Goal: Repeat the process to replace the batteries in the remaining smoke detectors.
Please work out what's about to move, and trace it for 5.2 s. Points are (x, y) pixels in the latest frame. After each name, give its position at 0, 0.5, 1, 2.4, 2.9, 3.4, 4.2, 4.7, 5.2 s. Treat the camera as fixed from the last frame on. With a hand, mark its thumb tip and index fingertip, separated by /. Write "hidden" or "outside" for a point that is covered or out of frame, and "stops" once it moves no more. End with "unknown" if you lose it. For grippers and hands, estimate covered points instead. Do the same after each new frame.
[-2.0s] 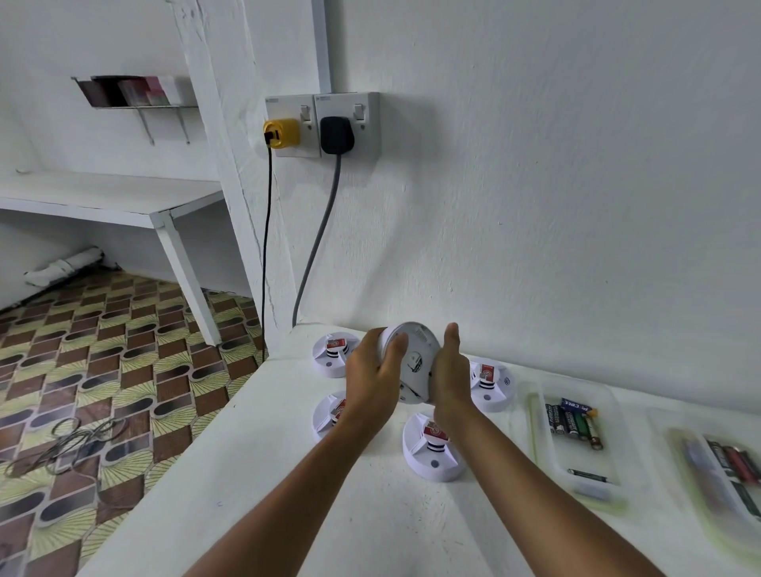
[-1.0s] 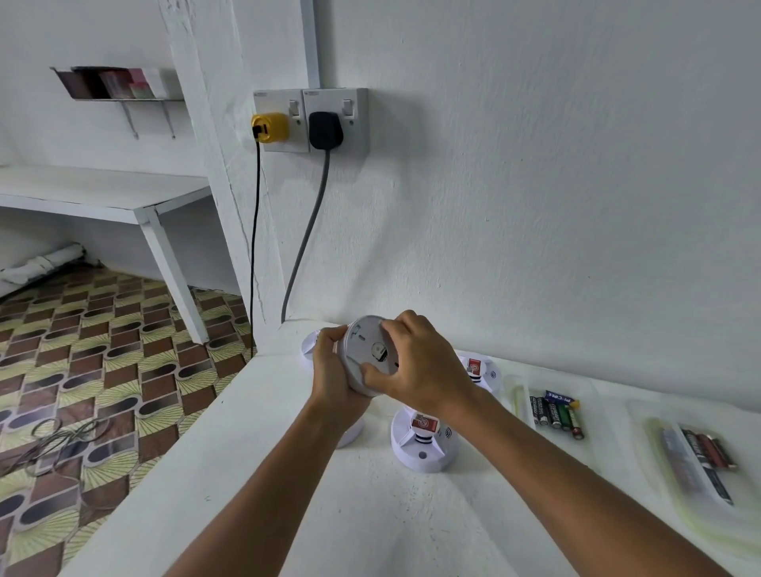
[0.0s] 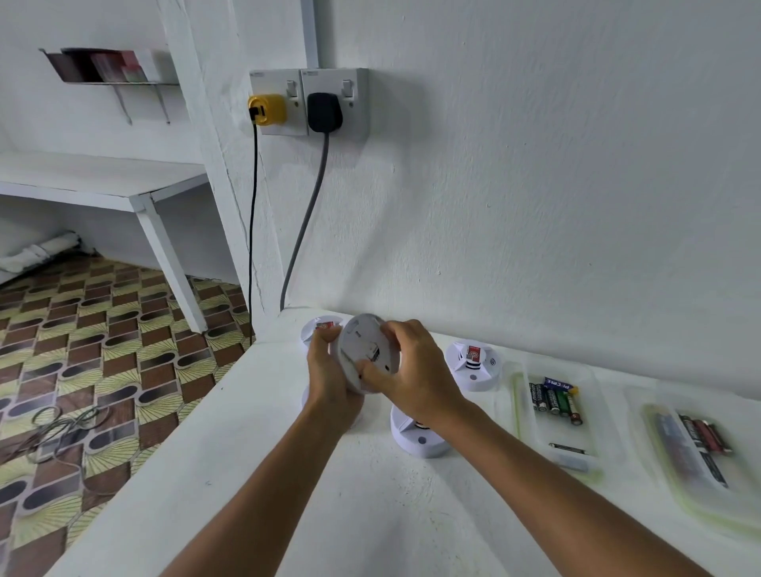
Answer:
white round smoke detector: (364, 353) (361, 343) (367, 348) (353, 485) stops
left hand: (342, 327)/(376, 328) (329, 323)/(360, 316) (368, 320)/(373, 316) (315, 482)/(324, 461) stops
right hand: (353, 363)/(379, 321) (353, 361)/(384, 328) (388, 339)/(371, 338) (357, 528)/(352, 445) stops

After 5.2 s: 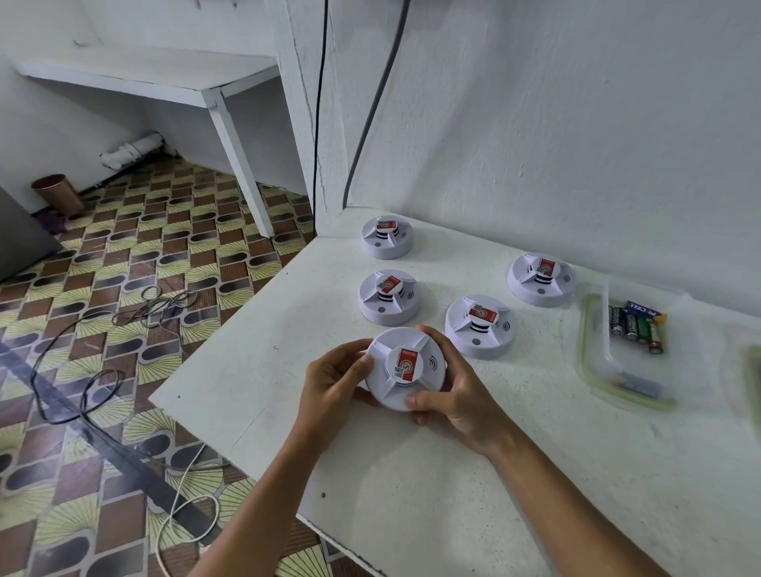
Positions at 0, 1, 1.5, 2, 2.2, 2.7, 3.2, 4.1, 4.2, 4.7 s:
right hand: (405, 400)/(409, 332) (473, 326)/(408, 326) (471, 328)/(408, 327) (467, 330)/(408, 328) (466, 330)/(408, 329) (464, 331)/(409, 328) (461, 332)/(407, 328) (456, 333)/(407, 329) (455, 334)/(406, 329) (442, 334)/(409, 330)

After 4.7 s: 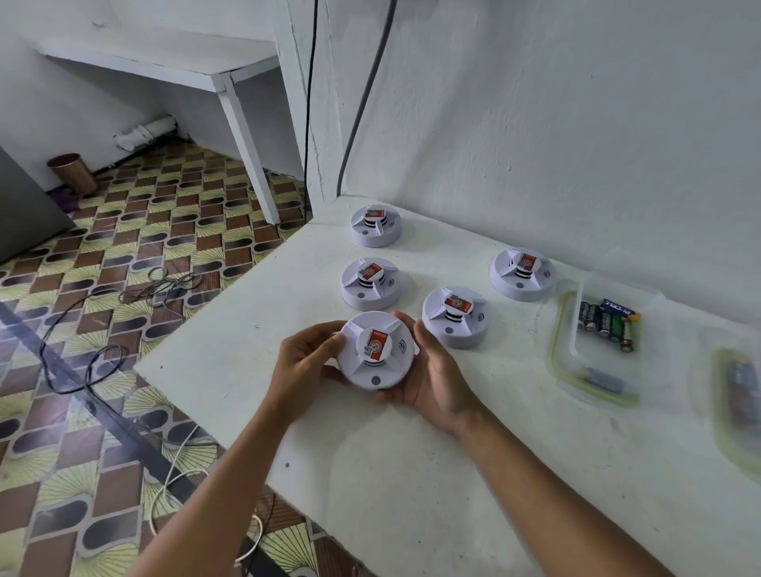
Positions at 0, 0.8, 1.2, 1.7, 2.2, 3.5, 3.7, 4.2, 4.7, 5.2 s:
white round smoke detector: (376, 350) (406, 249) (429, 238) (432, 243) stops
white round smoke detector: (522, 272) (522, 272) (522, 272) (522, 272) (522, 272) (491, 243) (484, 243) (433, 225) (508, 238) outside
white detector mounting plate: hidden hidden hidden hidden hidden (509, 229) (515, 228) (499, 270) (517, 281) (517, 281)
blue and yellow battery: hidden hidden hidden hidden hidden hidden hidden (438, 244) (512, 260) outside
blue and yellow battery: hidden hidden hidden hidden hidden hidden hidden (436, 226) (518, 242) outside
left hand: (343, 336)/(353, 326) (384, 234)/(398, 234) (382, 237)/(381, 213) (384, 240)/(382, 208) (499, 253)/(508, 238) (484, 218)/(524, 221) (479, 213)/(514, 219) (419, 197)/(442, 202) (496, 211)/(530, 216) outside
right hand: (409, 319)/(380, 314) (363, 271)/(420, 231) (412, 255)/(442, 220) (413, 259)/(440, 229) (513, 212)/(539, 190) (489, 253)/(523, 223) (498, 236)/(516, 226) (510, 273)/(515, 265) (549, 251)/(554, 246) outside

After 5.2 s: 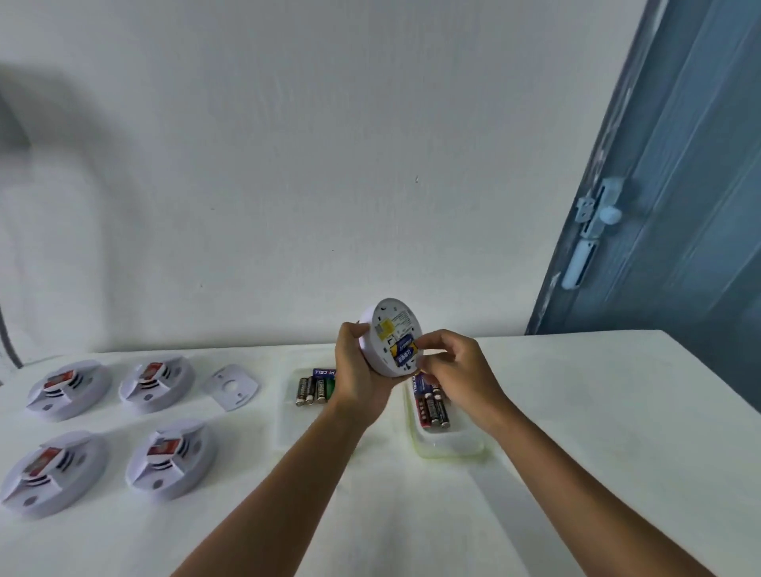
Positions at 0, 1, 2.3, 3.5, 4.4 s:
white round smoke detector: (391, 338) (425, 336) (399, 345) (374, 355) (258, 360)
blue and yellow battery: (405, 356) (422, 381) stops
blue and yellow battery: (402, 345) (432, 364) hidden (463, 409) (463, 409)
blue and yellow battery: hidden hidden (421, 352) (456, 408) (447, 409)
left hand: (367, 328)/(404, 319) (429, 328)/(428, 316) (377, 324)/(412, 329) (351, 335)/(377, 330) (228, 342)/(261, 337)
right hand: (419, 357)/(411, 347) (437, 357)/(444, 347) (403, 356)/(405, 334) (441, 382)/(448, 383) (324, 427)/(313, 423)

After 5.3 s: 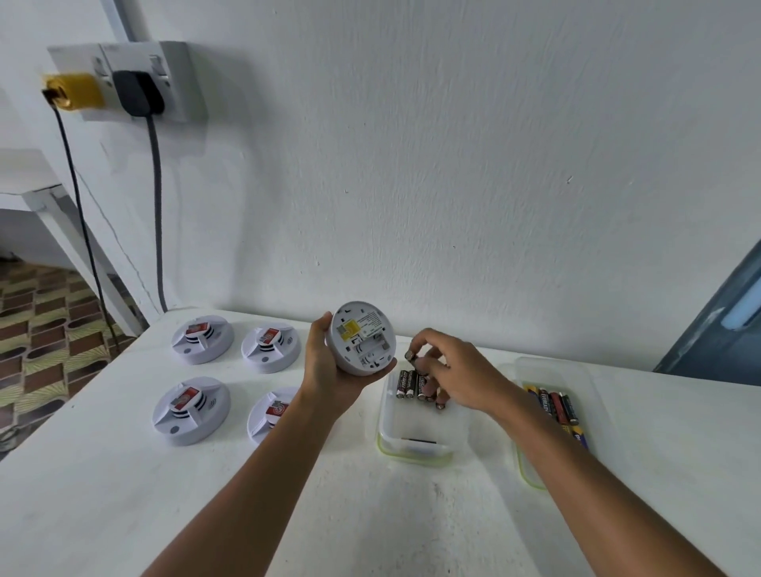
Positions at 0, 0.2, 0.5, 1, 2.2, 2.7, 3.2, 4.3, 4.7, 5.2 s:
white round smoke detector: (361, 338) (369, 340) (369, 339) (375, 336) (362, 347) (360, 347) (369, 343) (368, 334) (377, 330) (379, 324)
black Eveready battery: (413, 356) (391, 354) (389, 351) (389, 354) (373, 363) (371, 364) (379, 360) hidden hidden (383, 349)
black Eveready battery: (402, 383) (402, 383) (402, 383) (402, 383) (402, 383) (403, 377) (406, 343) (376, 344) (388, 336) (377, 336)
left hand: (335, 317)/(367, 315) (341, 317)/(380, 317) (343, 317)/(380, 315) (343, 315)/(382, 311) (338, 325)/(365, 326) (337, 326)/(364, 327) (344, 319)/(375, 320) (342, 311)/(379, 318) (348, 309)/(382, 308) (350, 296)/(395, 301)
right hand: (417, 358)/(411, 361) (400, 350)/(385, 342) (399, 345)/(407, 326) (415, 352)/(404, 319) (412, 412)/(409, 414) (393, 390)/(397, 360) (386, 349)/(396, 341) (374, 355)/(374, 343) (373, 341)/(418, 309) (387, 326)/(388, 304)

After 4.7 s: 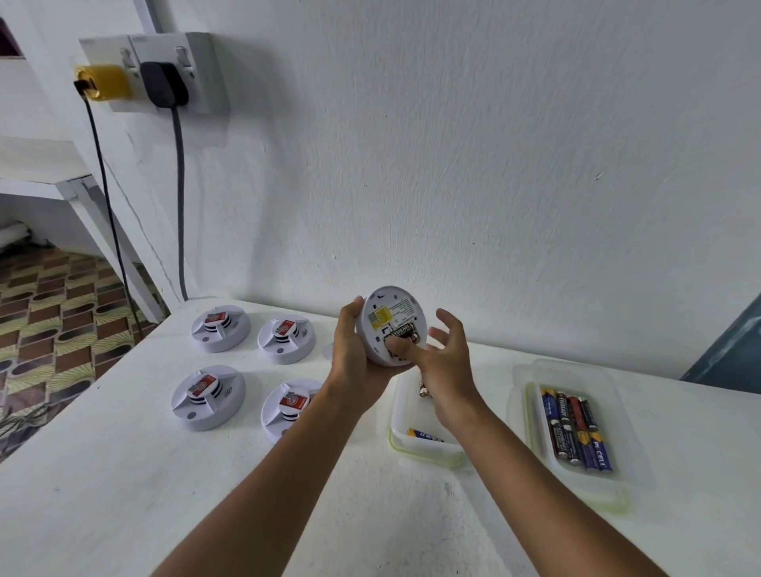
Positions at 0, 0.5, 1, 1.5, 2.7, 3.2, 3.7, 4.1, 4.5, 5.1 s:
white round smoke detector: (392, 326) (394, 319) (391, 319) (276, 335) (272, 327) (277, 329) (274, 326) (261, 389) (247, 488) (254, 496)
white detector mounting plate: hidden hidden hidden (341, 359) (280, 323) (282, 328) (280, 326) hidden hidden hidden
black Eveready battery: hidden (398, 344) (395, 342) (290, 352) hidden hidden hidden hidden hidden hidden
black Eveready battery: (403, 332) (392, 332) (390, 331) (282, 341) hidden hidden hidden hidden hidden hidden
left hand: (364, 303)/(398, 303) (366, 291)/(412, 297) (362, 292)/(409, 296) (249, 313)/(282, 311) (258, 303)/(291, 307) (261, 304)/(291, 308) (259, 297)/(288, 304) (238, 361)/(262, 343) (212, 484)/(225, 457) (209, 492)/(223, 472)
right hand: (388, 337)/(435, 306) (402, 322)/(404, 299) (406, 324)/(399, 298) (356, 342)/(345, 335) (268, 331)/(284, 303) (262, 333)/(286, 311) (260, 322)/(289, 317) (264, 361)/(254, 365) (264, 514)/(247, 444) (259, 544)/(256, 451)

